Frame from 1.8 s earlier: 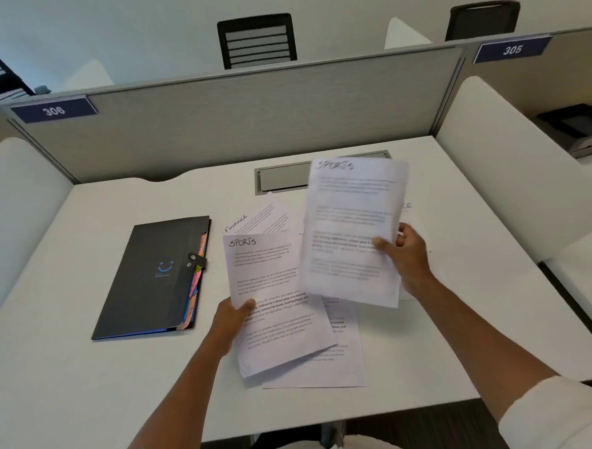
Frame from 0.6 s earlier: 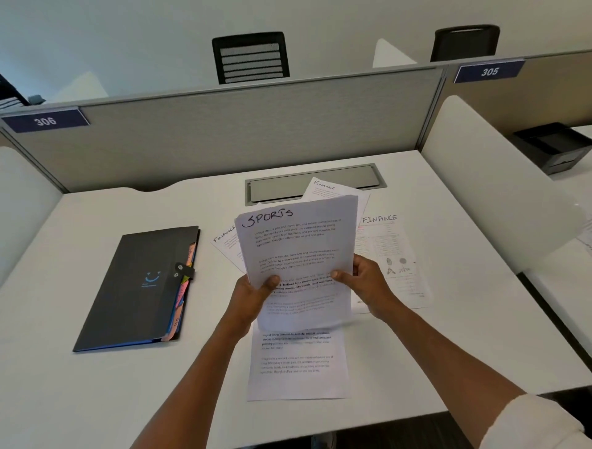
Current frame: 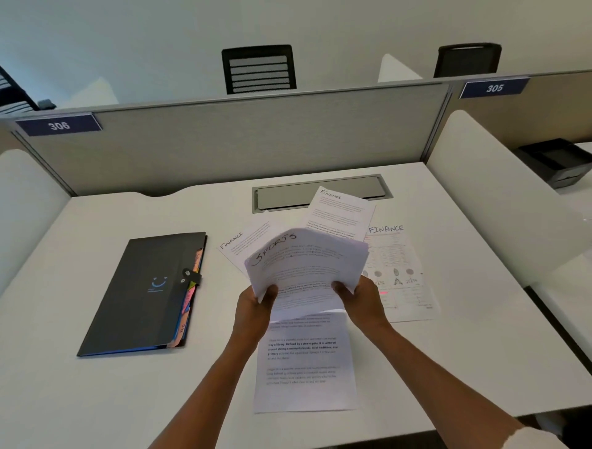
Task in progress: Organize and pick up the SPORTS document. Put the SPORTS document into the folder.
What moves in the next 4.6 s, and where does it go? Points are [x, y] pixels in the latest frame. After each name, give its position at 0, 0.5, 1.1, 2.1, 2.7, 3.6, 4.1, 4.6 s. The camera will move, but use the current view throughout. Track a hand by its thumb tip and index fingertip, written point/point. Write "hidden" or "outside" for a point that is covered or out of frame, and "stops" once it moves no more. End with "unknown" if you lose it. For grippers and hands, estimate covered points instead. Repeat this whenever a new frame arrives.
SPORTS text sheet: [306, 275] [306, 270] [313, 272] [315, 269] [288, 281] [251, 287] [243, 276] [210, 259]
black smiley folder: [146, 293] [146, 293] [146, 293] [146, 293] [146, 293] [140, 288] [132, 288] [124, 288]
left hand: [275, 284]/[279, 278] [282, 292]/[288, 292] [302, 307]/[299, 305] [293, 301]/[297, 306] [254, 293]/[258, 296] [183, 311]/[157, 300] [165, 305]/[161, 308] [147, 302]/[149, 306]
right hand: [334, 280]/[335, 274] [334, 286]/[333, 280] [329, 303]/[326, 301] [335, 300]/[333, 299] [313, 289]/[312, 281] [273, 294]/[276, 289] [265, 284]/[267, 279] [231, 269]/[236, 264]

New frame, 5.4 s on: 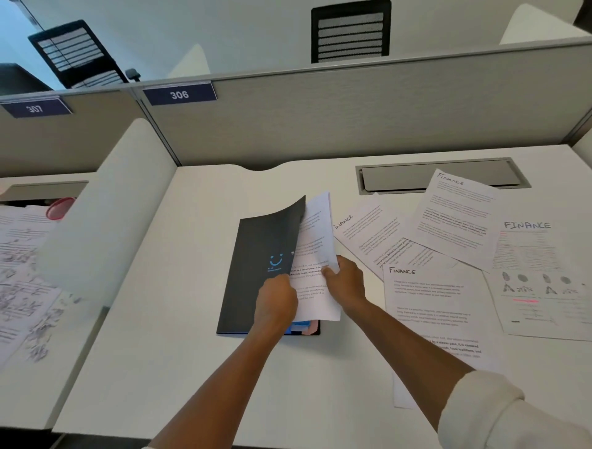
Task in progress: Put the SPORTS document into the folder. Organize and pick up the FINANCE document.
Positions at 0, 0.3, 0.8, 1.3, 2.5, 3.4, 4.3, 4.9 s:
black smiley folder: [264, 271] [266, 273] [266, 275] [266, 277] [272, 276] stops
left hand: [291, 284]/[291, 286] [301, 285]/[294, 283] [304, 289]/[295, 282] [300, 289]/[296, 288] [310, 298]/[304, 296] [359, 319]/[367, 309] [405, 331]/[405, 322] [395, 318]/[396, 311]
right hand: [323, 265]/[327, 259] [309, 270]/[316, 266] [310, 272]/[314, 267] [299, 271]/[300, 274] [314, 283]/[318, 272] [427, 309]/[422, 303] [485, 334]/[499, 320] [498, 262]/[515, 256]

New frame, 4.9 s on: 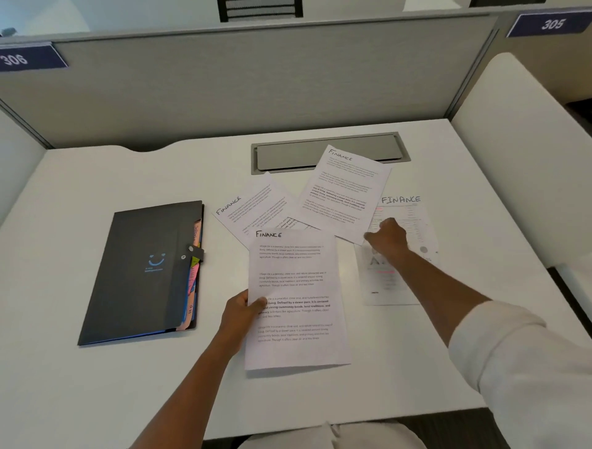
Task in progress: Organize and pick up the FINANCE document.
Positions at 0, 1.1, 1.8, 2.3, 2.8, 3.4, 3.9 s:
FINANCE text sheet: [296, 298] [293, 294] [293, 303] [297, 303] [296, 357] [300, 192] hidden
FINANCE text sheet: [341, 193] [346, 193] [328, 227] [369, 219] [303, 289] [305, 254] [297, 254]
left hand: [264, 299]/[265, 292] [262, 297]/[263, 291] [260, 295]/[264, 296] [259, 299]/[264, 298] [258, 296]/[265, 303] [263, 271]/[269, 266] [262, 273]/[262, 261]
right hand: [365, 235]/[382, 228] [363, 215]/[370, 208] [357, 253]/[357, 243] [386, 256]/[388, 248] [337, 303]/[337, 297] [326, 264]/[340, 241] [327, 258]/[333, 247]

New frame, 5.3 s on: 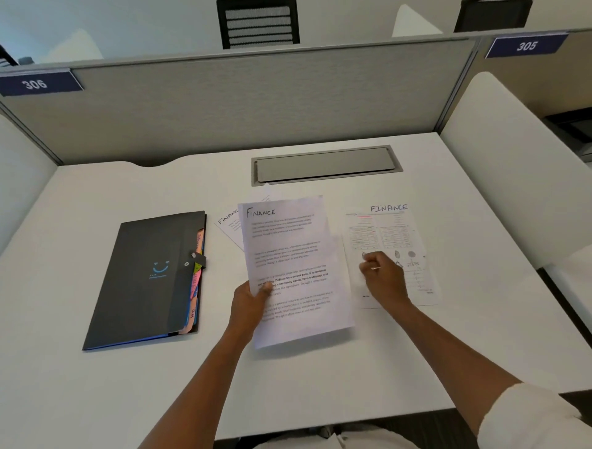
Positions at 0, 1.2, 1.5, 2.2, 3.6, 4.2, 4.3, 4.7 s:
FINANCE text sheet: [294, 270] [293, 295] [294, 297] hidden hidden hidden hidden hidden
FINANCE sheet with charts: [391, 254] [402, 238] [386, 247] [300, 320] [317, 270] [337, 251] [344, 255] [337, 236]
left hand: [269, 282]/[270, 282] [269, 300]/[269, 297] [272, 303]/[271, 300] [280, 308]/[277, 301] [289, 270]/[278, 254] [295, 261]/[286, 241] [297, 264]/[288, 247] [293, 262]/[289, 253]
right hand: [367, 265]/[371, 259] [406, 258]/[410, 254] [384, 263]/[386, 255] [315, 311]/[318, 305] [335, 261]/[341, 248] [340, 255]/[357, 240] [341, 258]/[359, 242] [342, 262]/[349, 248]

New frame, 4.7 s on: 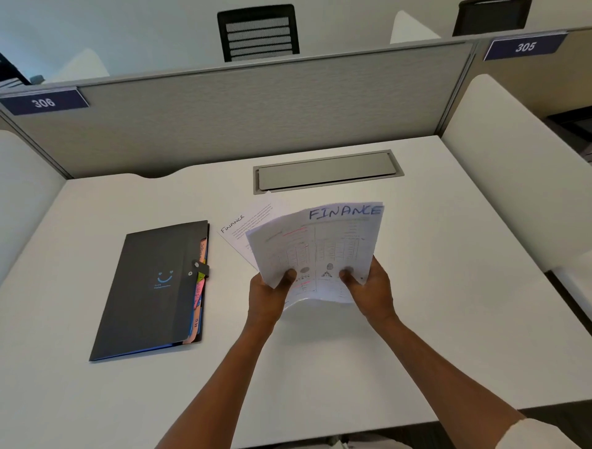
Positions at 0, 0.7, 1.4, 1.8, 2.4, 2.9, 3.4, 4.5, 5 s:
FINANCE sheet with charts: [316, 255] [261, 280] [254, 296] [257, 300] [272, 307] hidden hidden hidden hidden
FINANCE text sheet: [248, 223] [248, 223] [285, 231] [319, 234] [320, 264] [291, 308] [294, 284] [320, 251] [321, 255]
left hand: [293, 270]/[289, 261] [244, 295]/[243, 295] [239, 311]/[236, 310] [242, 314]/[238, 312] [269, 314]/[265, 307] [275, 312]/[270, 310] [274, 294]/[277, 289] [293, 274]/[293, 271] [297, 282]/[300, 277]
right hand: [342, 269]/[350, 255] [320, 245]/[328, 236] [321, 256]/[339, 242] [356, 259]/[361, 259] [348, 292]/[350, 288] [318, 341]/[320, 322] [338, 279]/[350, 269] [336, 269]/[332, 263] [337, 280]/[331, 279]

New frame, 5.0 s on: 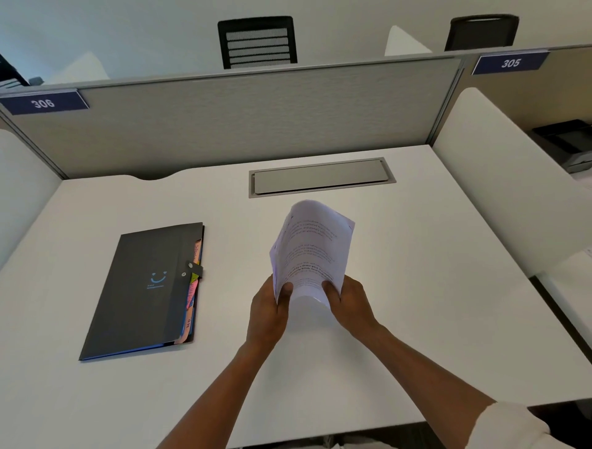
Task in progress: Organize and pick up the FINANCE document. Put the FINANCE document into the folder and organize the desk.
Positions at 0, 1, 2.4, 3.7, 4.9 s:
FINANCE text sheet: [311, 253] [306, 259] [278, 273] [264, 302] [263, 298]
left hand: [289, 282]/[292, 277] [280, 288]/[284, 295] [238, 296]/[240, 291] [177, 306]/[164, 284] [159, 319]/[147, 288]
right hand: [328, 281]/[322, 281] [326, 282]/[325, 290] [304, 282]/[303, 275] [284, 310]/[286, 306] [285, 308]/[287, 303]

